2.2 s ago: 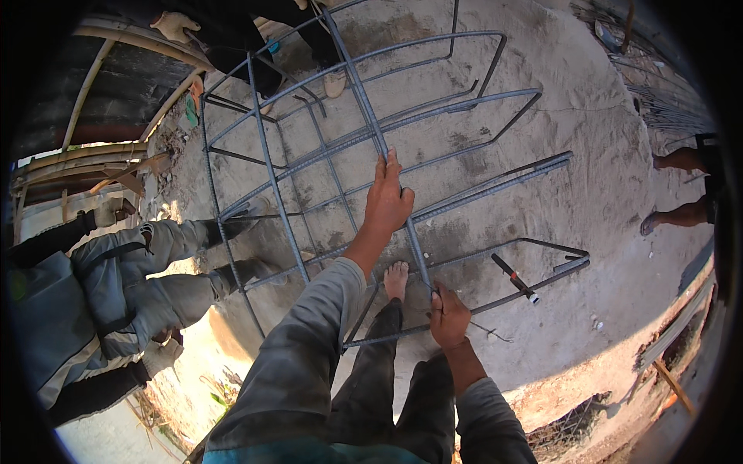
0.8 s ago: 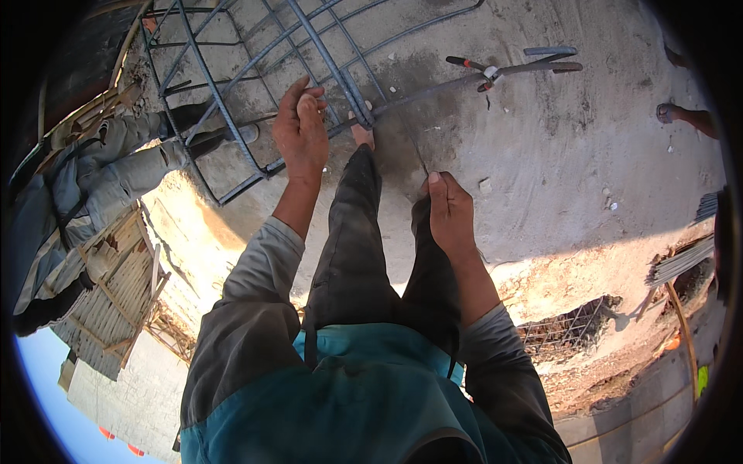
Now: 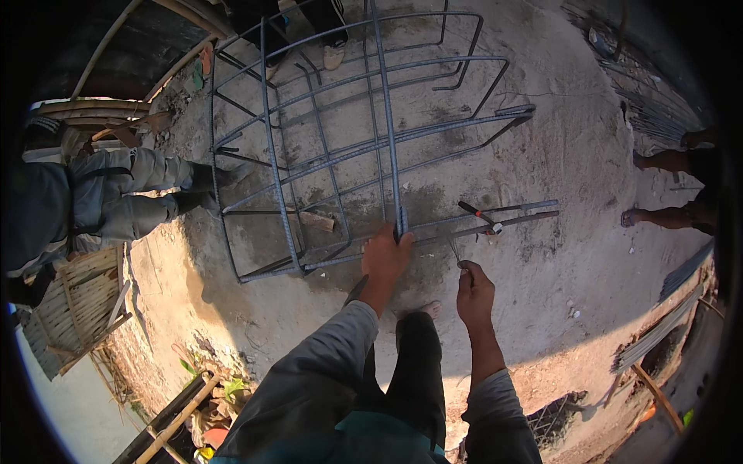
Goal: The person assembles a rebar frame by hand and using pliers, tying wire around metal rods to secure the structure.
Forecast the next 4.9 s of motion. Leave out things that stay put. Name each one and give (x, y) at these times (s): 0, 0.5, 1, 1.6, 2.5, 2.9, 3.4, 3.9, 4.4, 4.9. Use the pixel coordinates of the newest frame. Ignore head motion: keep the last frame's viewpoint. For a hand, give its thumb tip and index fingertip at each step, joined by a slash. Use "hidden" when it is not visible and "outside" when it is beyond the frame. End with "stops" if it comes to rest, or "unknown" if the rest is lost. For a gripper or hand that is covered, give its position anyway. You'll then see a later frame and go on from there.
steel rebar cage frame: (354, 145) (360, 121) (346, 119) (349, 96) (340, 161) stops
thin tie wire: (460, 262) (449, 223) (429, 234) (433, 241) (453, 241) (490, 284) (475, 307) (397, 292) (390, 263) (387, 263)
left hand: (407, 237)/(392, 231) (406, 230)/(402, 238) (392, 234)/(389, 235) (349, 53)/(336, 39) (396, 234)/(393, 251) (396, 237)/(392, 246) (393, 229)/(380, 220) (394, 229)/(378, 220) (391, 227)/(383, 241) (391, 229)/(379, 235)
right hand: (466, 270)/(462, 260) (421, 184)/(425, 176) (382, 189)/(391, 178) (383, 192)/(392, 179) (373, 181)/(383, 176) (455, 241)/(456, 243) (448, 260)/(446, 250) (394, 296)/(393, 294) (387, 265)/(387, 271) (385, 263)/(379, 267)

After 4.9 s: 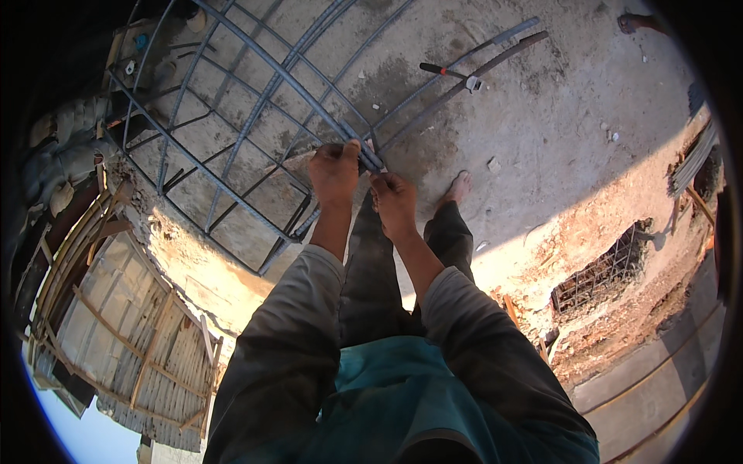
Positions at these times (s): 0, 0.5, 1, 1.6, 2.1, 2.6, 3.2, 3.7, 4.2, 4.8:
thin tie wire: (376, 175) (384, 175) (390, 136) (385, 147) (373, 154) (389, 169) (380, 193) (370, 198) (374, 178) (385, 198)
left hand: (355, 141)/(349, 153) (359, 146)/(353, 161) (379, 153)/(354, 151) (375, 151)/(346, 154) (362, 150)/(333, 151) (359, 153)/(330, 156) (369, 192)/(371, 177) (369, 184)/(363, 172) (365, 184)/(363, 172) (387, 189)/(390, 195)
right hand: (373, 176)/(370, 183) (396, 182)/(394, 177) (385, 144)/(383, 138) (409, 162)/(405, 133) (376, 154)/(359, 137) (397, 174)/(389, 167) (397, 203)/(386, 202) (368, 237)/(370, 237) (379, 178)/(371, 183) (384, 176)/(388, 192)

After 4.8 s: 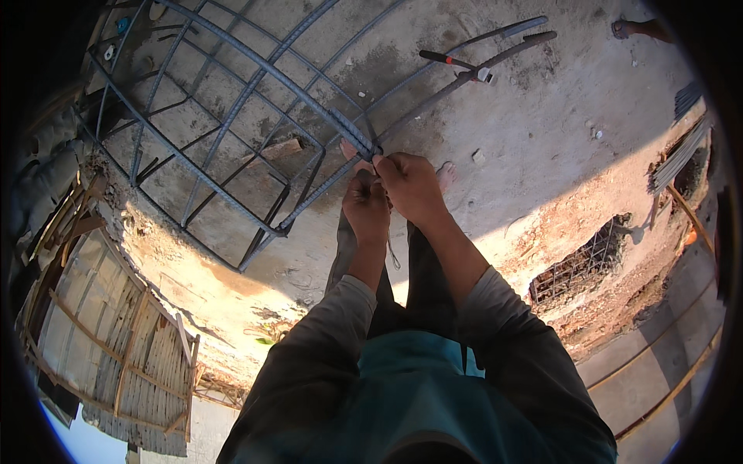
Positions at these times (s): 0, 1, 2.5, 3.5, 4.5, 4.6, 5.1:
steel rebar cage frame: (250, 99) (250, 99) (250, 99) (250, 99) (251, 69) (257, 73) (263, 72)
pliers with black and orange handles: (457, 66) (457, 66) (409, 217) (392, 177) (394, 179) (392, 186) (381, 182)
thin tie wire: (377, 186) (385, 184) (377, 170) (380, 159) (365, 165) stops
left hand: (379, 176)/(382, 183) (404, 197)/(412, 200) (377, 176)/(380, 194) (412, 178)/(398, 172) (360, 104)/(357, 103) (361, 104)/(358, 103) (326, 99)/(326, 101)
right hand: (378, 163)/(382, 179) (379, 170)/(395, 169) (410, 249)/(396, 241) (410, 200)/(408, 174) (413, 199)/(418, 171) (408, 204)/(415, 176) (411, 204)/(417, 176)

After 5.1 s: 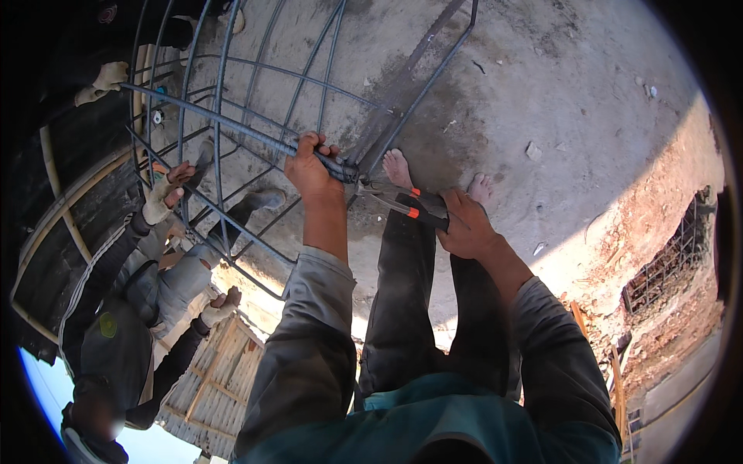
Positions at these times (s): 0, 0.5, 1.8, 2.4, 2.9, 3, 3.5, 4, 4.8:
steel rebar cage frame: (267, 122) (268, 119) (263, 103) (270, 101) (265, 98) (262, 122) stops
pliers with black and orange handles: (406, 203) (405, 201) (375, 222) (371, 215) (385, 223) (388, 230) (397, 238) (401, 231) (410, 232)
thin tie wire: (383, 189) (376, 191) (344, 207) (345, 212) (352, 197) (345, 199) (358, 193) (366, 183) (371, 182)
left hand: (311, 134)/(312, 135) (343, 141)/(310, 141) (369, 131)/(356, 124) (376, 129)/(356, 137) (351, 144)/(342, 138) (347, 193)/(336, 181) (387, 209)/(393, 214) (392, 201)/(400, 216) (410, 202)/(412, 215)
right hand: (443, 222)/(442, 189) (435, 213)/(432, 184) (395, 235)/(399, 208) (388, 220)/(391, 195) (408, 252)/(417, 223) (411, 259)/(423, 231) (408, 290)/(415, 264) (420, 286)/(421, 261) (432, 273)/(423, 267)

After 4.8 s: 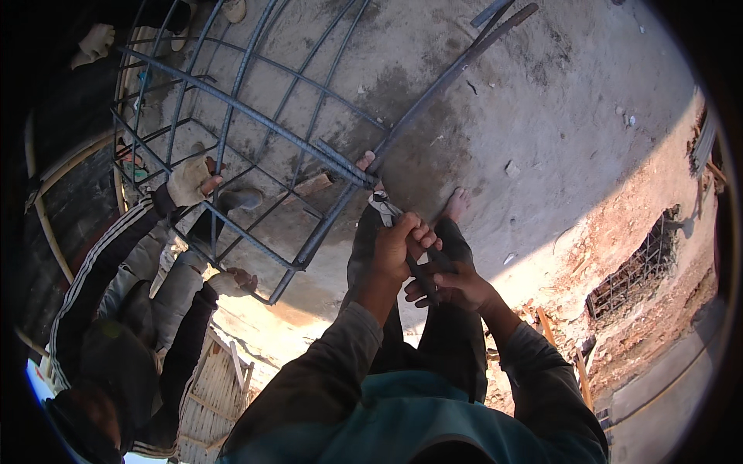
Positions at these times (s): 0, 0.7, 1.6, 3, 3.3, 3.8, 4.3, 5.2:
pliers with black and orange handles: (409, 241) (418, 235) (415, 225) (423, 220) (429, 219) (500, 278) (467, 435) (415, 88)
thin tie wire: (375, 191) (376, 186) (388, 184) (390, 182) (390, 179) (508, 221) (378, 341) (292, 346)
left hand: (412, 214)/(413, 226) (406, 212)/(424, 217) (420, 217)/(415, 213) (430, 210)/(431, 216) (420, 207)/(431, 211) (484, 291)/(492, 269) (379, 363)/(395, 346) (301, 360)/(306, 355)
right hand: (429, 280)/(417, 275) (435, 287)/(439, 267) (422, 280)/(420, 268) (437, 267)/(448, 255) (439, 273)/(452, 255) (465, 335)/(460, 307) (469, 446)/(453, 439) (456, 101)/(452, 89)

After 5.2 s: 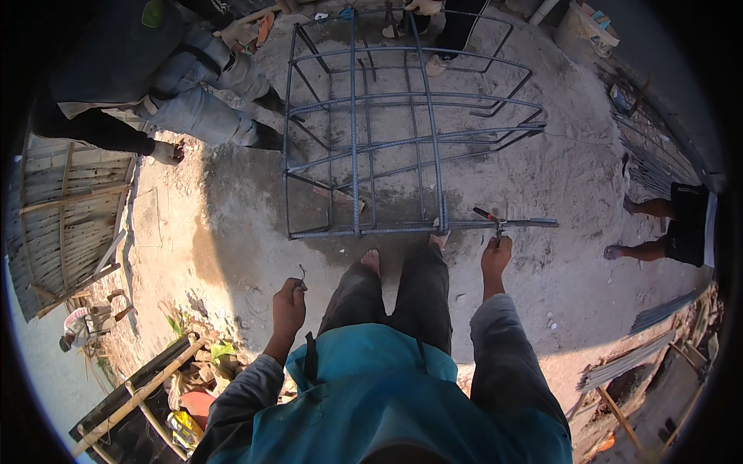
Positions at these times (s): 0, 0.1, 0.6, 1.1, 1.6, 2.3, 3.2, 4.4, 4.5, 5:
steel rebar cage frame: (395, 133) (395, 133) (395, 133) (412, 132) (402, 141) (415, 137) (424, 151) (408, 143) stops
left hand: (298, 290)/(303, 290) (309, 296)/(313, 295) (362, 293)/(362, 291) (354, 223)/(349, 223) (358, 224)/(355, 228) (352, 218)/(348, 216) (333, 175)/(333, 174) (343, 175)/(343, 173) (343, 175)/(343, 173) (346, 178)/(346, 178)
right hand: (492, 241)/(496, 235) (487, 250)/(492, 241) (501, 245)/(501, 244) (477, 148)/(479, 139) (478, 173)/(483, 170) (471, 180)/(477, 171) (546, 193)/(545, 188) (540, 188)/(540, 176) (526, 163)/(524, 148) (492, 122)/(494, 118)

